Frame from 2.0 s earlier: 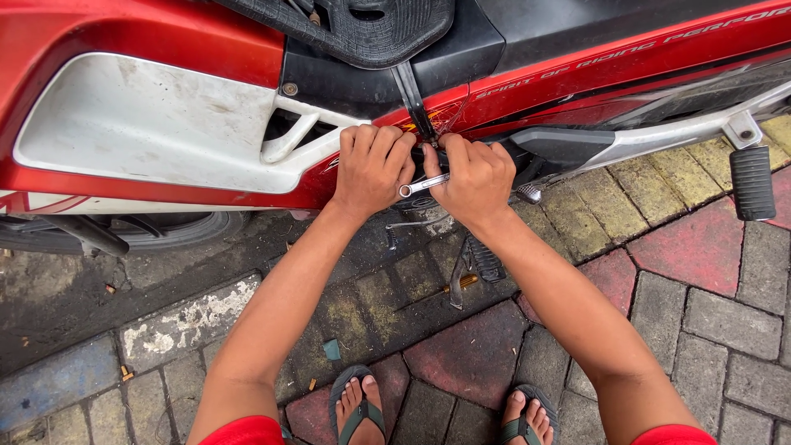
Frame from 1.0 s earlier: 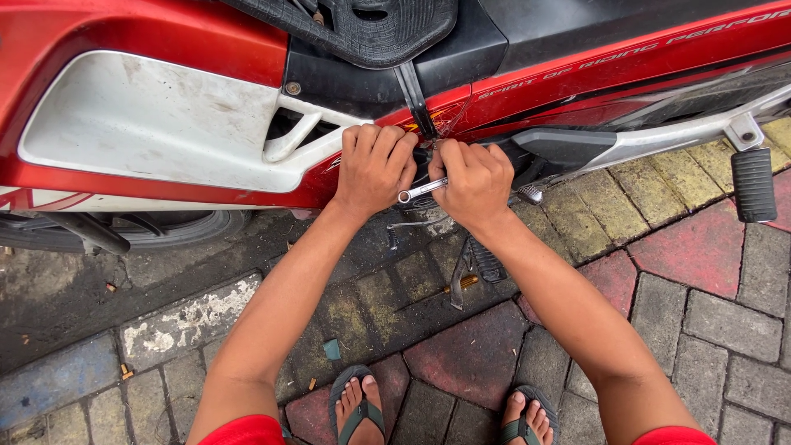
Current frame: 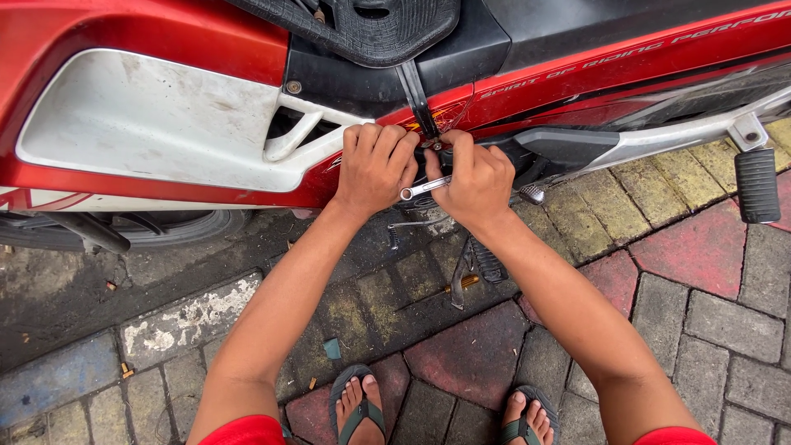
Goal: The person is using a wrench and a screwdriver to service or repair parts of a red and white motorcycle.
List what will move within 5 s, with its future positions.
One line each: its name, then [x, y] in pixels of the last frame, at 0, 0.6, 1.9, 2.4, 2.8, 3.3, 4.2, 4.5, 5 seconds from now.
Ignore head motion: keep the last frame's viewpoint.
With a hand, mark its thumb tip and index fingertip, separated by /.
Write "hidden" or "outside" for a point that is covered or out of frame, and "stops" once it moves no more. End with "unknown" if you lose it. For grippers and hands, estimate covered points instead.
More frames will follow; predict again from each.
left hand: [409, 148]/[416, 136] [409, 147]/[416, 135] [409, 146]/[416, 135] [409, 146]/[416, 135] [410, 147]/[416, 136] [409, 146]/[415, 135] [410, 148]/[417, 136] [411, 146]/[417, 137] [435, 152]/[431, 144]
right hand: [431, 151]/[445, 143] [439, 151]/[442, 150] [426, 153]/[448, 143] [436, 150]/[441, 147] [423, 153]/[447, 143] [438, 152]/[444, 151] [438, 152]/[443, 154] [446, 152]/[443, 156] [448, 150]/[442, 146]

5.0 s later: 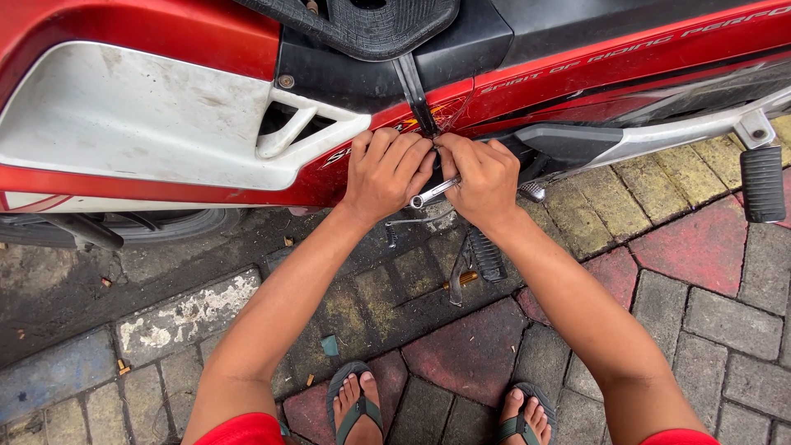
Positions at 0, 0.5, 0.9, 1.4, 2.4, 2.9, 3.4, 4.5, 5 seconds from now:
silver combination wrench: [444, 187] [446, 185] [439, 188] [442, 185] [440, 183] [439, 185] [436, 188] [439, 187] [450, 206]
small metal bolt: [435, 141] [436, 143] [436, 143] [436, 144] [434, 145] [435, 144] [435, 145] hidden [442, 159]
left hand: [434, 150]/[429, 142] [435, 148]/[431, 139] [432, 157]/[430, 149] [430, 153]/[429, 145] [421, 149]/[428, 140] [416, 150]/[429, 140] [415, 153]/[427, 141] [418, 155]/[436, 141] [424, 167]/[437, 153]
right hand: [447, 147]/[441, 143] [438, 146]/[445, 142] [440, 147]/[440, 142] [437, 145]/[442, 139] [433, 148]/[443, 144] [435, 148]/[441, 141] [438, 147]/[439, 142] [435, 148]/[440, 142] [447, 164]/[445, 155]

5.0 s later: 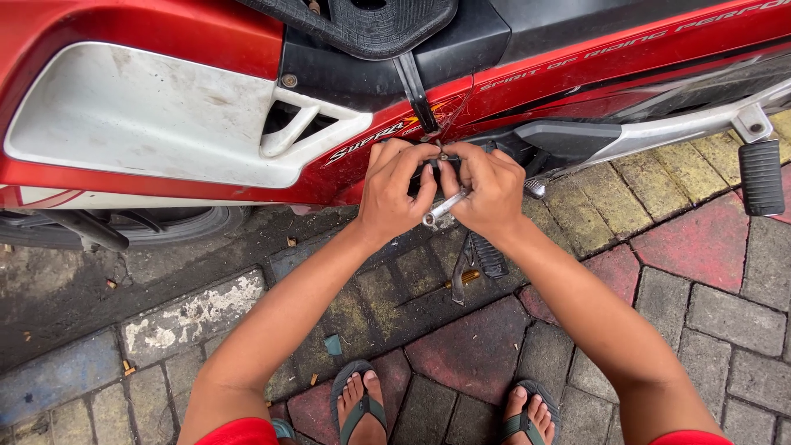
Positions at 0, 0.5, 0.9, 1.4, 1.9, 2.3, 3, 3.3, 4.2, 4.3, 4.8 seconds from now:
silver combination wrench: [451, 203] [609, 228] [507, 275] [505, 264] [503, 256] [498, 329] [452, 279] [501, 242] hidden hidden hidden
small metal bolt: [442, 156] [579, 191] hidden hidden hidden hidden hidden hidden hidden hidden hidden
left hand: [425, 164]/[438, 149] [413, 152]/[410, 131] [419, 141]/[418, 122] [411, 147]/[414, 121] [387, 265]/[395, 254] outside [186, 393]/[173, 360] [439, 269]/[429, 218] unknown
right hand: [447, 161]/[445, 152] [585, 193]/[583, 187] [510, 276]/[500, 279] [482, 284]/[486, 292] [500, 254]/[499, 258] [488, 327]/[486, 323] [430, 265]/[398, 265] [488, 216]/[445, 223] unknown

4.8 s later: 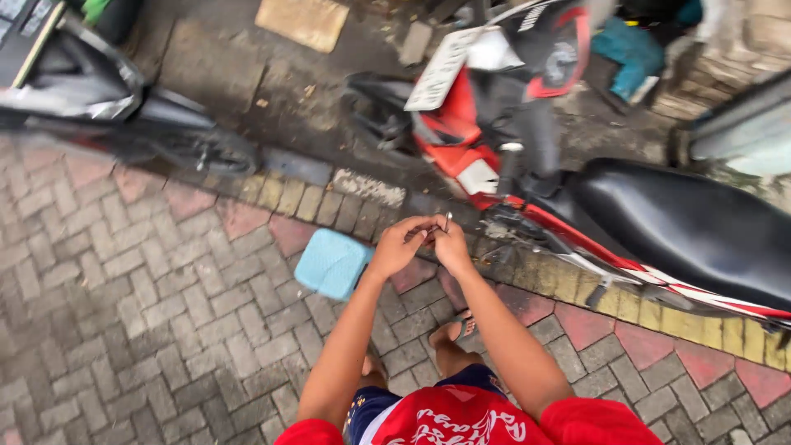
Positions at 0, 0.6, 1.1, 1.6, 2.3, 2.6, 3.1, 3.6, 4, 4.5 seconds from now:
silver combination wrench: [447, 222] [365, 230] [368, 237] [368, 238] [469, 342] [469, 343] [466, 338] [478, 321] [488, 306] [505, 296]
light blue plastic stool: [332, 265] [332, 265] [336, 259] [338, 265] [425, 322] [431, 327] [430, 325] [435, 340] [448, 340] [456, 331]
left hand: [425, 231]/[432, 218] [275, 256]/[280, 247] [316, 268]/[307, 279] [310, 265]/[299, 279] [423, 292]/[402, 289] [430, 307]/[407, 303] [435, 306]/[410, 302] [442, 313]/[426, 301] [469, 300]/[455, 299] [470, 268]/[446, 256]
right hand: [436, 229]/[422, 227] [361, 238]/[350, 238] [367, 241]/[369, 246] [357, 244]/[360, 246] [453, 339]/[457, 349] [453, 347]/[457, 356] [459, 347]/[455, 352] [475, 341]/[472, 336] [485, 308]/[478, 316] [503, 296]/[499, 307]

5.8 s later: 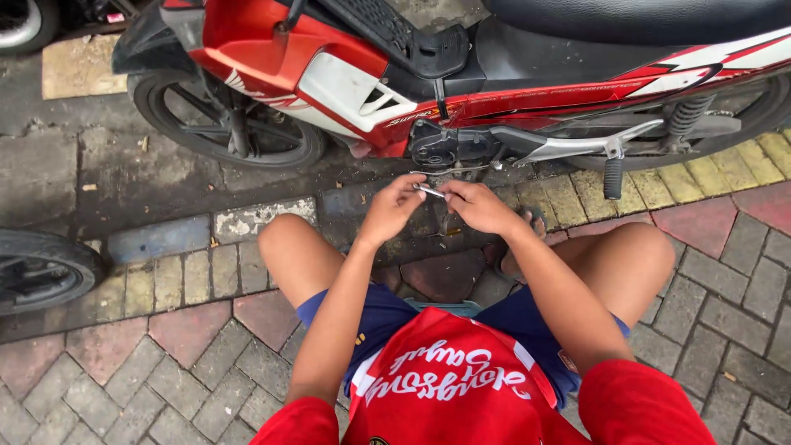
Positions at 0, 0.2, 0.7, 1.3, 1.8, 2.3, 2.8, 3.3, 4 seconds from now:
silver combination wrench: [431, 192] [422, 192] [420, 184] [398, 187] [403, 202] [382, 204] [372, 161] [390, 147] [403, 177]
yellow-handled screwdriver: [443, 227] [443, 227] [443, 227] [443, 227] [443, 227] [443, 227] hidden hidden [437, 258]
left hand: [422, 196]/[424, 177] [410, 184]/[415, 172] [394, 176]/[394, 178] [373, 177]/[375, 181] [404, 192]/[413, 194] [384, 195]/[390, 198] [381, 160]/[382, 164] [398, 148]/[400, 154] [410, 182]/[410, 188]
right hand: [448, 196]/[439, 195] [436, 200]/[424, 195] [432, 191]/[422, 183] [422, 192]/[408, 182] [413, 222]/[411, 212] [416, 231]/[414, 227] [448, 248]/[450, 251] [425, 238]/[429, 242] [450, 268]/[451, 263]

